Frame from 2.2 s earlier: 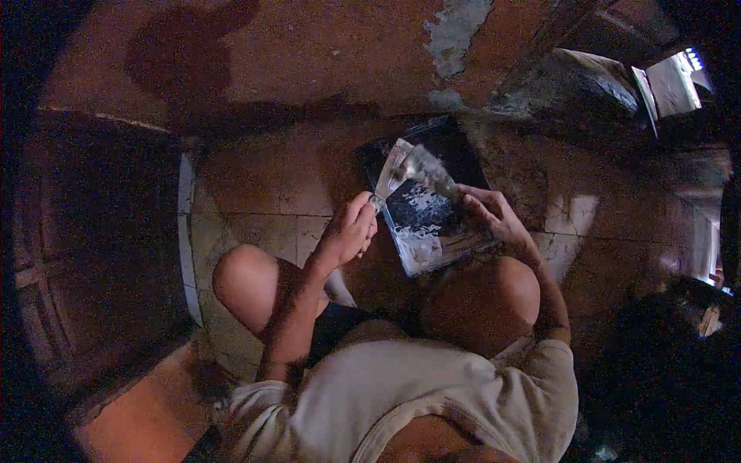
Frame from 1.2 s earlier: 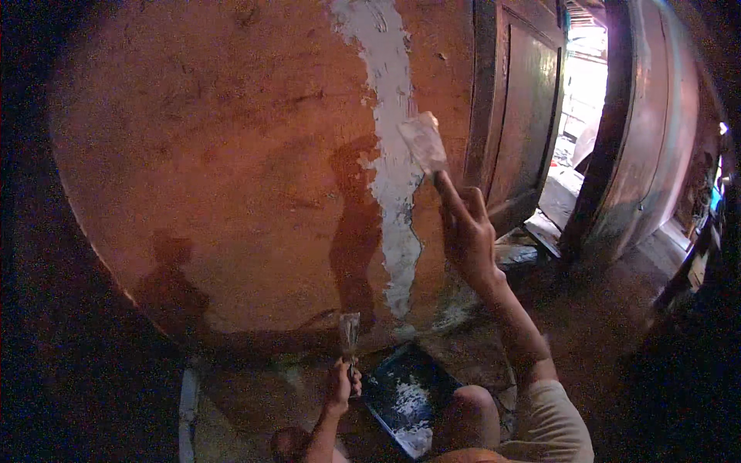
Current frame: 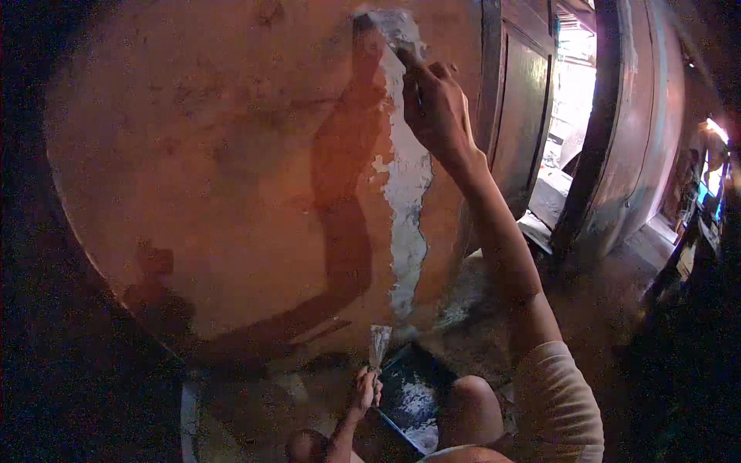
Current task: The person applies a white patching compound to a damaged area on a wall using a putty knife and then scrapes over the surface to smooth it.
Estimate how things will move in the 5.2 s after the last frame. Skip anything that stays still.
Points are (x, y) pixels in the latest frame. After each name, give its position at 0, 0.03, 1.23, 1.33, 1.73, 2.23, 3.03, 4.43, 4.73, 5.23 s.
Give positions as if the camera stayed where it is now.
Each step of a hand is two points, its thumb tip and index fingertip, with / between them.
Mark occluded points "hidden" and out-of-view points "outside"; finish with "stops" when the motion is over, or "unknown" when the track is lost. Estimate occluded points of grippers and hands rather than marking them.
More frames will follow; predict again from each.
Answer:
narrow metal putty knife: (376, 359) (376, 360) (383, 367) (386, 366) (389, 367) (388, 368) (387, 367) (367, 363) (369, 364) (361, 357)
wide metal putty knife: (406, 54) (406, 54) (419, 55) (417, 53) (437, 80) (437, 98) (417, 51) (433, 337) (414, 321) (421, 342)
left hand: (372, 369)/(378, 372) (372, 369)/(378, 372) (379, 371)/(380, 375) (380, 371)/(381, 376) (382, 372)/(383, 379) (383, 375)/(384, 380) (381, 376)/(380, 372) (356, 372)/(370, 375) (359, 373)/(375, 376) (345, 369)/(363, 370)
right hand: (414, 80)/(405, 51) (414, 82)/(406, 54) (427, 89)/(420, 61) (428, 87)/(421, 59) (447, 108)/(437, 80) (447, 128)/(442, 99) (428, 87)/(421, 60) (447, 336)/(439, 335) (433, 336)/(422, 322) (440, 348)/(428, 337)

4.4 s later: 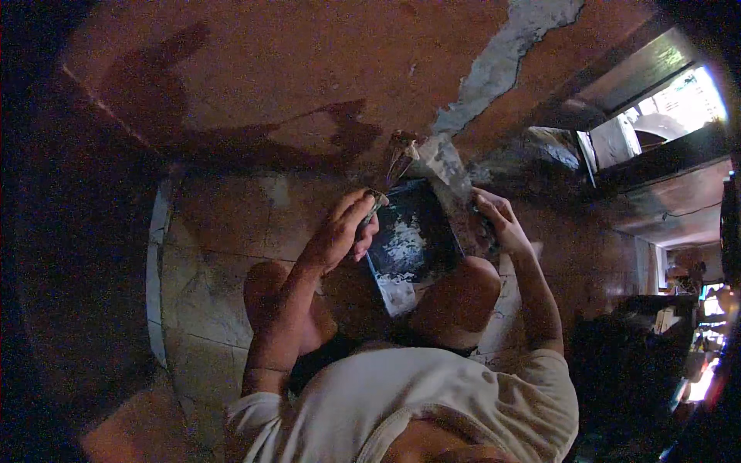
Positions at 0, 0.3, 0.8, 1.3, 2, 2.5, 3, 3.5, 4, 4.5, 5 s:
narrow metal putty knife: (386, 188) (387, 189) (382, 178) (365, 176) (386, 194) (381, 191) (375, 189) (374, 193) (370, 194) (395, 184) (400, 182)
wide metal putty knife: (464, 189) (455, 160) (444, 186) (464, 182) (430, 155) (446, 190) (485, 171) (472, 176) (453, 192) (485, 186) hidden
left hand: (369, 195)/(383, 204) (371, 197)/(388, 207) (357, 187)/(378, 195) (355, 193)/(353, 183) (368, 201)/(384, 212) (362, 196)/(379, 207) (363, 201)/(366, 210) (363, 206)/(366, 213) (358, 206)/(361, 213) (371, 197)/(383, 209) (386, 191)/(395, 199)
right hand: (481, 196)/(469, 189) (467, 188)/(464, 167) (459, 202)/(455, 184) (488, 195)/(477, 178) (448, 185)/(433, 161) (469, 213)/(462, 193) (501, 184)/(492, 164) (489, 189)/(480, 172) (470, 203)/(459, 186) (508, 187)/(491, 171) unknown

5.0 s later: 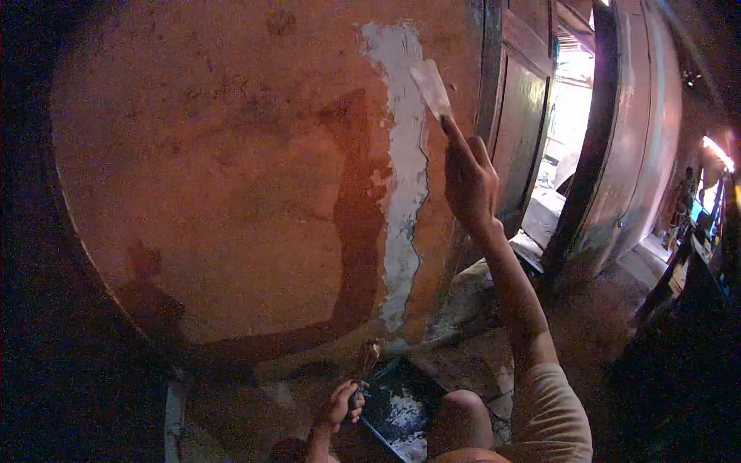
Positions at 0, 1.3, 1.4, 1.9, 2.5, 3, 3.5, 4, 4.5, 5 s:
narrow metal putty knife: (364, 372) (369, 377) (371, 377) (371, 379) (375, 377) stops
wide metal putty knife: (445, 115) (415, 101) (415, 114) (427, 111) (431, 117) (414, 65) (422, 72) (420, 64) (427, 76) (424, 140)
left hand: (354, 382)/(365, 386) (361, 385)/(368, 390) (364, 384)/(371, 389) (363, 387)/(369, 390) (368, 387)/(374, 390) stops
right hand: (456, 153)/(451, 122) (430, 130)/(422, 103) (435, 138)/(426, 110) (446, 139)/(436, 115) (448, 159)/(438, 131) (424, 105)/(416, 70) (431, 113)/(426, 88) (432, 109)/(427, 79) (434, 117)/(431, 89) (434, 165)/(433, 140)

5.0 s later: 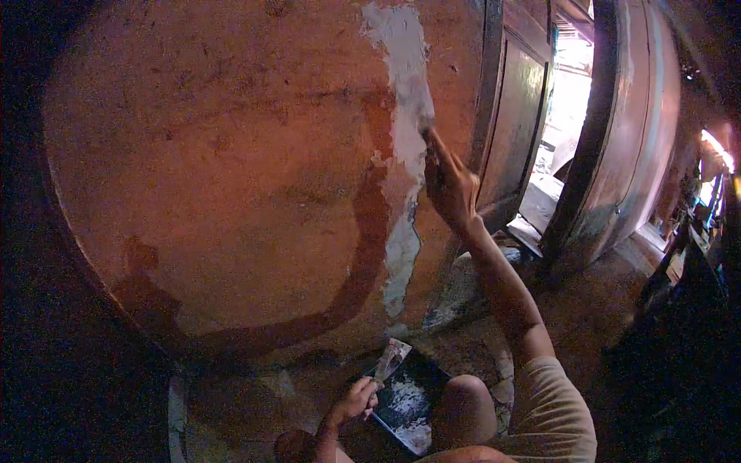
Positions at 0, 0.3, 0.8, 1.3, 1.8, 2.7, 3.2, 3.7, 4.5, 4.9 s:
narrow metal putty knife: (383, 372) (386, 369) (383, 371) (386, 373) (382, 375) (363, 364) (346, 358) (357, 365) (371, 367) (370, 367)
wide metal putty knife: (426, 127) (427, 55) (421, 51) (440, 111) (438, 127) (396, 325) (434, 323) (428, 325) (475, 170) (455, 96)
left hand: (376, 380)/(378, 384) (378, 379)/(380, 382) (376, 379)/(377, 384) (375, 380)/(378, 386) (375, 381)/(378, 386) (354, 373)/(370, 376) (344, 371)/(354, 372) (350, 379)/(353, 375) (356, 381)/(361, 391) (359, 379)/(362, 386)
right hand: (436, 153)/(435, 128) (440, 100)/(437, 79) (427, 86)/(426, 62) (440, 144)/(440, 121) (439, 157)/(445, 131) (416, 336)/(403, 322) (450, 330)/(441, 320) (442, 327)/(431, 319) (480, 197)/(476, 178) (460, 115)/(459, 98)

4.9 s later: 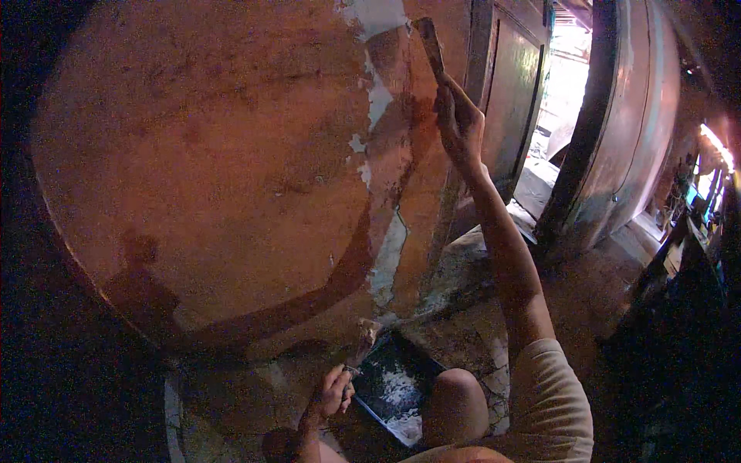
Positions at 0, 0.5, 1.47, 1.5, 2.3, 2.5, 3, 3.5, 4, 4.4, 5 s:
narrow metal putty knife: (357, 357) (360, 358) (359, 362) (361, 361) (363, 363) (358, 365) (364, 366) (368, 367) stops
wide metal putty knife: (440, 73) (431, 73) (433, 112) (438, 105) (421, 55) (413, 68) (422, 66) (429, 89) (419, 100) (408, 105) (416, 105)
left hand: (345, 369)/(349, 376) (349, 371)/(357, 375) (351, 375)/(357, 379) (351, 374)/(358, 378) (353, 374)/(359, 377) (353, 376)/(359, 379) (356, 375)/(362, 378) (357, 378)/(361, 381) stops
right hand: (445, 92)/(444, 74) (439, 99)/(441, 79) (451, 134)/(444, 109) (453, 130)/(446, 104) (435, 94)/(431, 69) (433, 98)/(428, 75) (437, 102)/(432, 75) (436, 126)/(436, 104) (428, 134)/(427, 106) (416, 139)/(413, 114) (421, 141)/(419, 118)

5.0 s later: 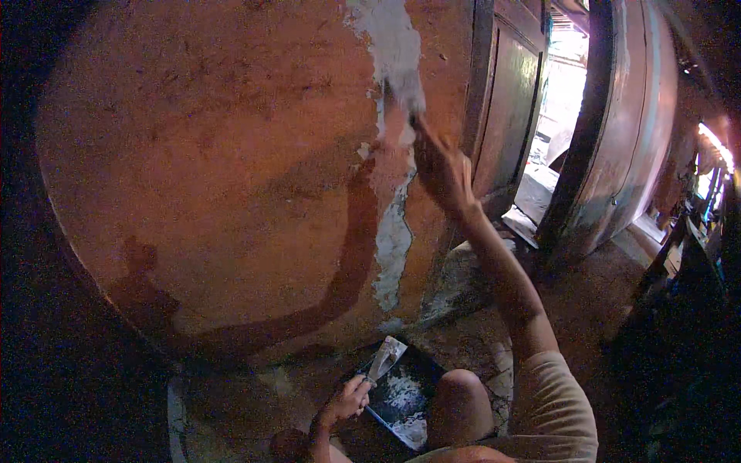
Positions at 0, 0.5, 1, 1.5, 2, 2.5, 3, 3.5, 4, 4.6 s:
narrow metal putty knife: (376, 369) (375, 370) (374, 371) (373, 372) (375, 372) (372, 372) (368, 373) (368, 372) (366, 370) (340, 344)
wide metal putty knife: (416, 115) (411, 93) (408, 76) (415, 64) (395, 101) (382, 174) (394, 177) (394, 165) (401, 143) (386, 277)
left hand: (366, 380)/(369, 384) (367, 381)/(369, 386) (366, 382)/(369, 384) (365, 381)/(368, 386) (367, 382)/(368, 387) (363, 382)/(368, 383) (361, 382)/(365, 384) (363, 383)/(367, 383) (360, 379)/(365, 380) (331, 360)/(343, 370)
right hand: (421, 150)/(419, 127) (418, 127)/(417, 103) (412, 112)/(411, 85) (409, 86)/(414, 67) (392, 121)/(395, 98) (379, 202)/(382, 174) (398, 197)/(401, 171) (401, 186)/(405, 160) (405, 171)/(407, 147) (405, 287)/(394, 270)

